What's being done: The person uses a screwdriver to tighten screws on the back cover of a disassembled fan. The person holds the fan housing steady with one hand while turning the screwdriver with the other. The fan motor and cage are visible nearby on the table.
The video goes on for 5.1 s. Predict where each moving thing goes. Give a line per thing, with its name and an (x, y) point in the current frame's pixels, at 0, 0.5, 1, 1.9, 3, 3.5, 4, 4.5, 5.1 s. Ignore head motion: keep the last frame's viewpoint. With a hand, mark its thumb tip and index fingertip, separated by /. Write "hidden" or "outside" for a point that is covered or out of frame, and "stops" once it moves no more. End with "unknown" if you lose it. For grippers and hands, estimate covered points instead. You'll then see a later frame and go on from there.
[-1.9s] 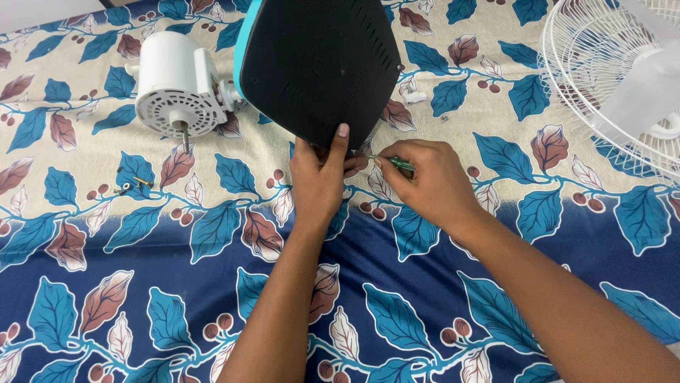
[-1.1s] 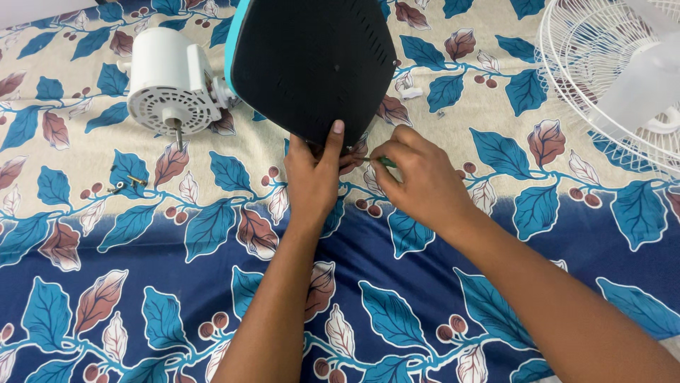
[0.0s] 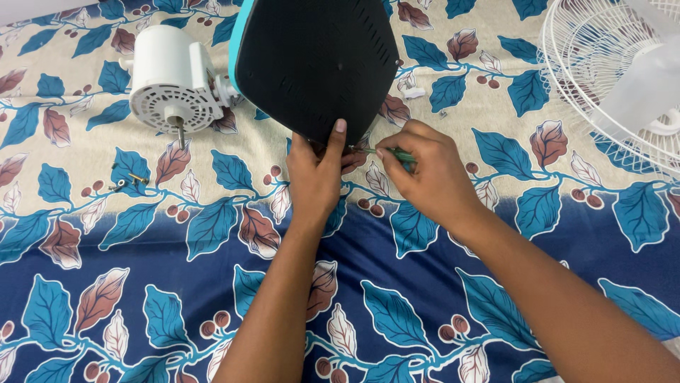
green-handled screwdriver: (391, 154) (384, 156) (380, 158) (378, 158) (373, 157) (394, 154) (404, 149) stops

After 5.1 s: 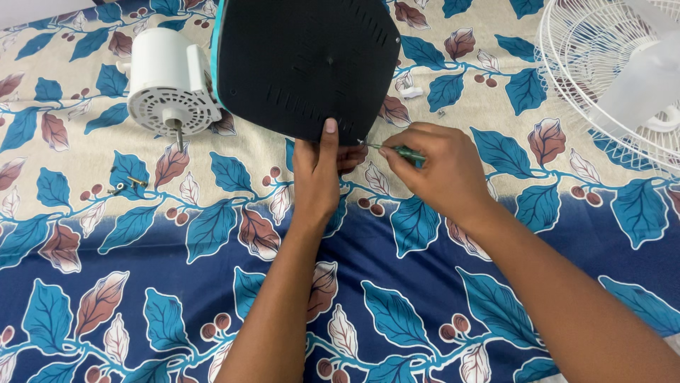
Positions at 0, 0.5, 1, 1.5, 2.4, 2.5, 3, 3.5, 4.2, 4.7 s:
black and teal fan base: (306, 61) (307, 61) (309, 62) (313, 63) (321, 65) (320, 64) (320, 63) (321, 60) (324, 64) (270, 61)
green-handled screwdriver: (398, 150) (397, 149) (395, 150) (411, 130) (388, 141) (388, 141) (405, 128) (468, 103) (469, 98) (421, 127)
small silver screw: (360, 141) (361, 141) (363, 143) (364, 144) (368, 146) (368, 146) (383, 133) (447, 110) (444, 113) hidden
left hand: (330, 120)/(338, 125) (330, 120)/(338, 126) (332, 121)/(342, 129) (337, 123)/(341, 126) (346, 127)/(343, 126) (346, 127)/(342, 126) (343, 126)/(341, 129) (343, 125)/(342, 123) (329, 120)/(301, 113) (295, 118)/(278, 110)
right hand: (384, 154)/(387, 151) (384, 156)/(392, 144) (390, 156)/(394, 150) (397, 138)/(393, 127) (369, 156)/(374, 145) (372, 156)/(373, 144) (389, 144)/(392, 131) (455, 116)/(458, 103) (460, 108)/(449, 90) (409, 127)/(406, 122)

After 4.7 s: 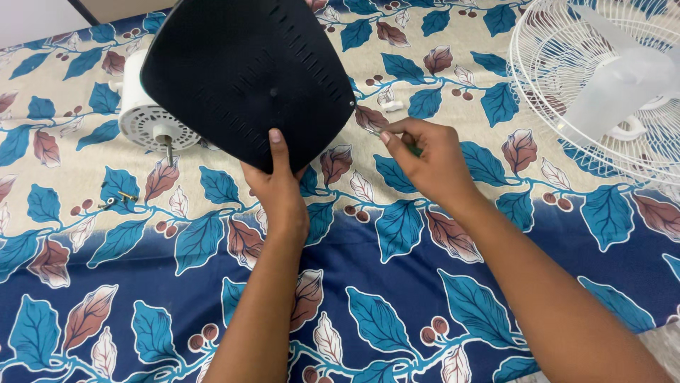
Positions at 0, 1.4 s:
left hand: (275, 134)/(260, 126) (292, 131)/(285, 132)

